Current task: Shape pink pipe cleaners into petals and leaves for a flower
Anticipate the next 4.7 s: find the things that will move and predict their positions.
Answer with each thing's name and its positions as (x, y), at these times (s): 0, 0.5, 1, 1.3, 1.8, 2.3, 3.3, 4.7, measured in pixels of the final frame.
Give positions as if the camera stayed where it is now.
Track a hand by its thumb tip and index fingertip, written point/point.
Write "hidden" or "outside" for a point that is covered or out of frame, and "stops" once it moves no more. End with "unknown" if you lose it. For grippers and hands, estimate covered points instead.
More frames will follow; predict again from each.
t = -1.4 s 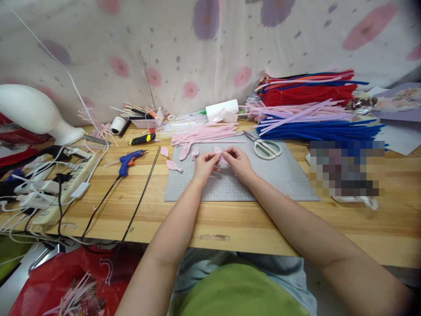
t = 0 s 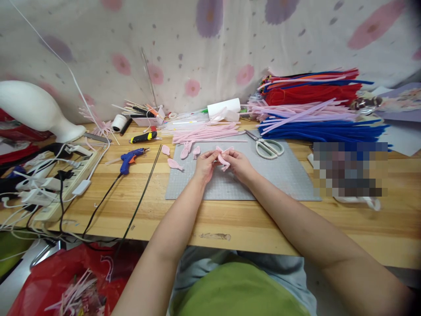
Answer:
pink pipe cleaner petal: (219, 154) (217, 152) (217, 153) (218, 152) (207, 144) (209, 152) stops
pink pipe cleaner petal: (224, 162) (222, 155) (224, 156) (222, 158) (221, 153) (222, 153) hidden (221, 151)
pink pipe cleaner petal: (184, 152) (184, 152) (184, 152) (184, 152) (184, 151) (185, 151) (222, 153) (223, 161)
left hand: (221, 151)/(220, 153) (214, 147)/(216, 145) (216, 149)/(215, 154) (220, 154)/(218, 156) (207, 144)/(206, 143) (189, 137)/(187, 137) (224, 149)/(222, 152) (227, 158)/(227, 162)
right hand: (220, 155)/(222, 159) (222, 153)/(221, 158) (218, 161)/(216, 159) (218, 163)/(219, 163) (225, 154)/(224, 147) (232, 150)/(231, 148) (224, 147)/(224, 150) (221, 156)/(227, 158)

